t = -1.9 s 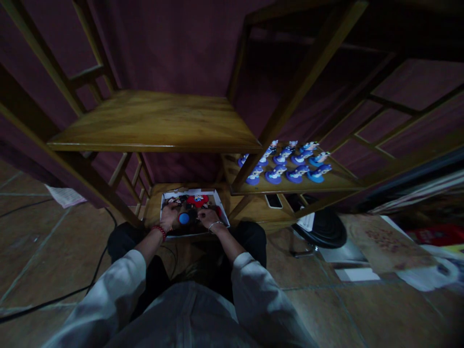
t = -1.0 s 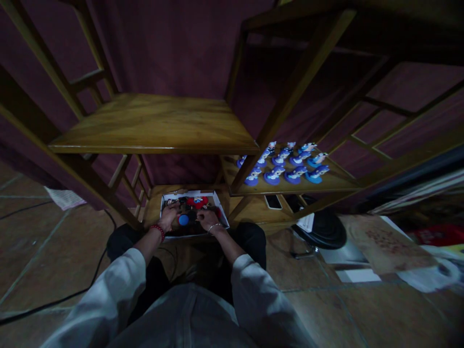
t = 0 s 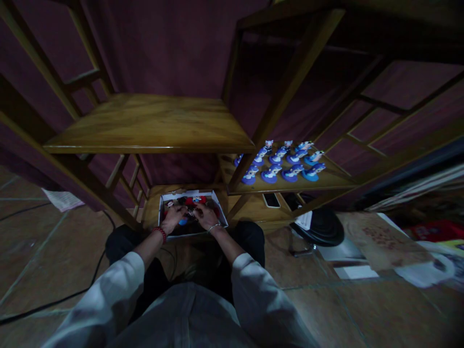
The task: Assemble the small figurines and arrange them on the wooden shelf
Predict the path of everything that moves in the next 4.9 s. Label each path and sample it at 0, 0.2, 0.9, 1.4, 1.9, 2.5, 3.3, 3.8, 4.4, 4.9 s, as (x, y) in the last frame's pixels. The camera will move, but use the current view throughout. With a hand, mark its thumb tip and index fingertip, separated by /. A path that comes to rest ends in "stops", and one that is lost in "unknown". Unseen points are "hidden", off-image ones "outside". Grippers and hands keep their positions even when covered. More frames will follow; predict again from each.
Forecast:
round blue figurine base: (183, 221) (183, 221) (183, 221) (183, 221) (183, 221) (183, 221) (180, 214) (179, 213) (178, 208) (178, 208)
left hand: (188, 208)/(188, 210) (191, 208)/(191, 211) (189, 209)/(190, 207) (183, 214)/(186, 212) (180, 222)/(179, 219) (182, 226)/(185, 214) (181, 218)/(179, 214) (177, 218)/(179, 212) (172, 231)/(171, 236) (178, 228)/(183, 230)
right hand: (195, 212)/(193, 204) (194, 213)/(192, 210) (192, 217)/(190, 212) (197, 213)/(196, 211) (202, 212)/(202, 209) (201, 214)/(203, 211) (203, 218)/(202, 214) (205, 218)/(203, 217) (206, 228)/(205, 230) (194, 231)/(187, 231)

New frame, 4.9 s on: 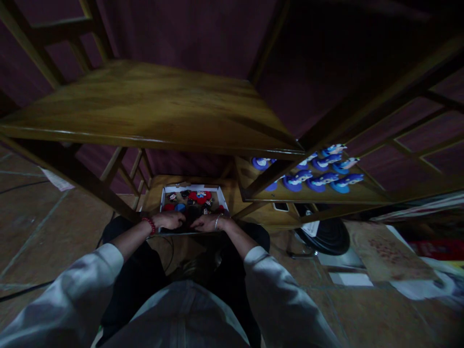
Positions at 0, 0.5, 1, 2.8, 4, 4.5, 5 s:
right hand: (198, 230)/(190, 229) (197, 220)/(189, 212) (214, 207)/(207, 203) (211, 210)/(206, 209) (213, 207)/(209, 204) unknown

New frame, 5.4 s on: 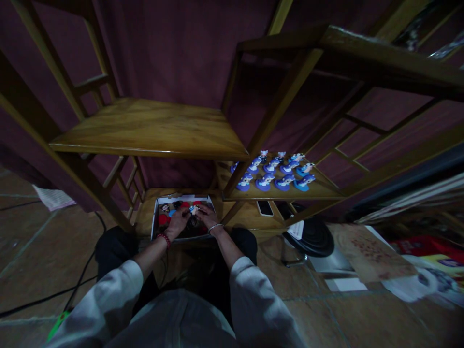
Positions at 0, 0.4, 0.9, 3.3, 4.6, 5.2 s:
round blue figurine base: (172, 214) (172, 214) (172, 214) hidden (185, 216) (184, 216)
left hand: (189, 215)/(191, 211) (188, 214)/(191, 209) (190, 214)/(192, 211) (181, 211)/(181, 210) stops

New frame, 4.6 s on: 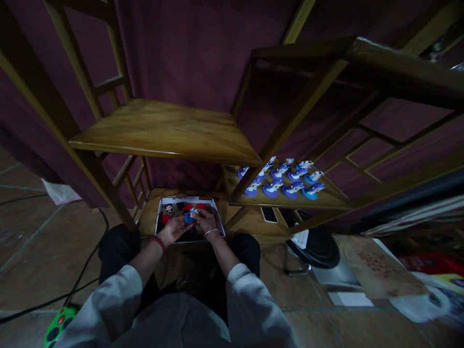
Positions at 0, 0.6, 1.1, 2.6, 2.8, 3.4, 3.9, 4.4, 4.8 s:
left hand: (186, 218)/(189, 216) (185, 218)/(187, 215) (186, 216)/(188, 214) (186, 214)/(186, 209) (186, 213)/(187, 209) (185, 213)/(186, 207) (185, 212)/(184, 210) (182, 211)/(185, 210) (182, 209)/(185, 210)

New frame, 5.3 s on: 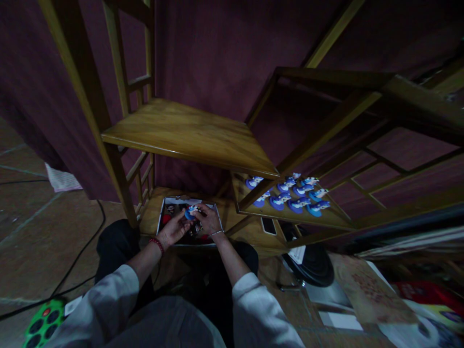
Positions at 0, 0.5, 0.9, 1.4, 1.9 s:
round blue figurine base: (188, 216) (190, 216) (190, 218) (193, 220) (202, 225)
small white and dark figurine: (193, 210) (194, 210) (195, 212) (197, 215) (206, 218)
left hand: (185, 210)/(190, 214) (187, 212)/(191, 212) (188, 213)/(191, 214) (191, 215)/(194, 216) (200, 220)/(202, 220)
right hand: (194, 212)/(193, 207) (196, 213)/(193, 208) (196, 215)/(194, 209) (198, 217)/(195, 211) (205, 221)/(203, 216)

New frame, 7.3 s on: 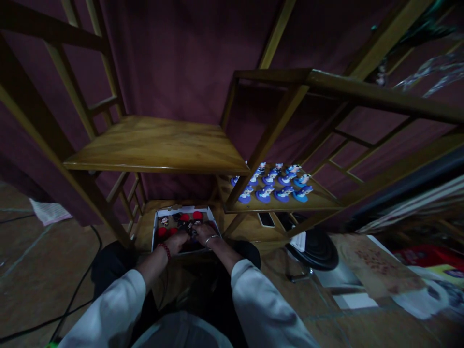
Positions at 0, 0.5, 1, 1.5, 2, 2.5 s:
round blue figurine base: hidden (192, 233) (187, 231) (195, 243) stops
right hand: (195, 236)/(190, 230) (194, 230)/(192, 226) (189, 227)/(188, 221) (196, 235)/(194, 231) (205, 229)/(200, 225) (200, 237)/(194, 226)

